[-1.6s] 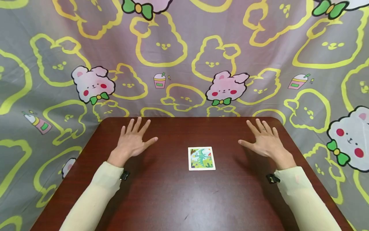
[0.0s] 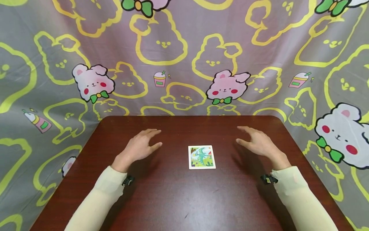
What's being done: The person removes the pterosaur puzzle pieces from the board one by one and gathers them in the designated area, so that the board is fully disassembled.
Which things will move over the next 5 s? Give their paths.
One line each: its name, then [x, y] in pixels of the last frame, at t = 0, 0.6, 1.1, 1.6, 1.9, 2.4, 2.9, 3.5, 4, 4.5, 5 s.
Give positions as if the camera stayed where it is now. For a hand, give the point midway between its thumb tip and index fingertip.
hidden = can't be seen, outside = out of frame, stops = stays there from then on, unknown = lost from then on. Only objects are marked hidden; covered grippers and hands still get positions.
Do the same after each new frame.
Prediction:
left hand: [160, 137] [166, 142] [174, 148] [180, 153] [184, 156] [188, 161] [192, 166] [195, 170] [196, 171] stops
right hand: [237, 134] [234, 137] [230, 139] [226, 140] [223, 142] [217, 145] [212, 146] [207, 147] [203, 148] [199, 148] [196, 147]

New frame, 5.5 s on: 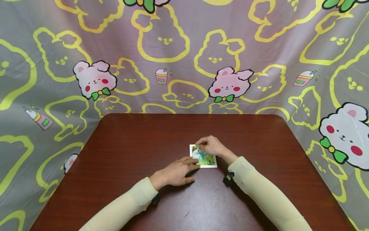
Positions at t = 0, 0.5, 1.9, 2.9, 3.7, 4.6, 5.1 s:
green and brown corner puzzle piece: [195, 149] [195, 149] [197, 146] [212, 145] [221, 146] [221, 147] hidden
right hand: [197, 147] [197, 147] [198, 144] [214, 142] [222, 143] [220, 143] [211, 146]

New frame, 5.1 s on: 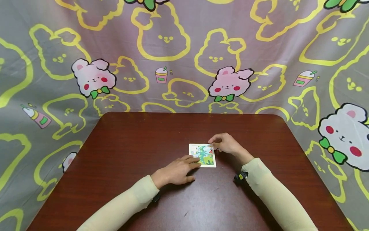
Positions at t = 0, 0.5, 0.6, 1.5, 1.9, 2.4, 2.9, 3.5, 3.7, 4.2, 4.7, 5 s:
teal and white edge puzzle piece: [202, 148] [202, 148] [202, 148] [202, 148] [201, 149] [200, 147] [201, 147] [201, 147] [202, 147] [201, 146] [207, 146] [212, 145]
right hand: [211, 145] [202, 146] [201, 146] [198, 149] [198, 149] [200, 146] [202, 146] [202, 146] [202, 146] [202, 144] [208, 143] [212, 142]

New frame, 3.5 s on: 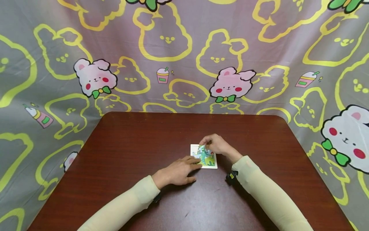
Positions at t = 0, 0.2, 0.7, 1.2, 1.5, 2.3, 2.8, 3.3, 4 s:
teal and white edge puzzle piece: [202, 148] [203, 148] [202, 147] [208, 147] [213, 146] [227, 146] [232, 146] stops
right hand: [203, 147] [203, 147] [203, 145] [209, 144] [214, 143] [228, 142] [232, 143] [233, 143] [224, 143]

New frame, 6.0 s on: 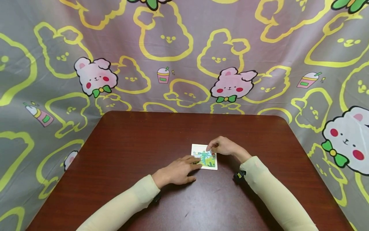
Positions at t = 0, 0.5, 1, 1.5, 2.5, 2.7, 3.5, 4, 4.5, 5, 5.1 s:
white and red corner puzzle piece: [210, 151] [211, 150] [210, 151] [210, 151] [209, 150] [209, 149] [214, 147] [222, 146] [230, 145] [238, 145] [240, 146]
right hand: [209, 152] [211, 148] [211, 149] [211, 149] [210, 147] [209, 147] [216, 144] [223, 143] [231, 142] [239, 142] [241, 142]

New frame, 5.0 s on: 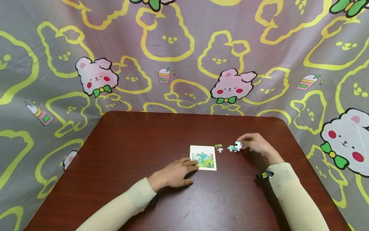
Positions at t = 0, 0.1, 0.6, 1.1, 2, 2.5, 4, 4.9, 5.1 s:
right hand: [239, 142] [241, 143] [245, 145] [246, 145] [233, 142] [224, 143] [202, 151] [198, 152] [198, 152]

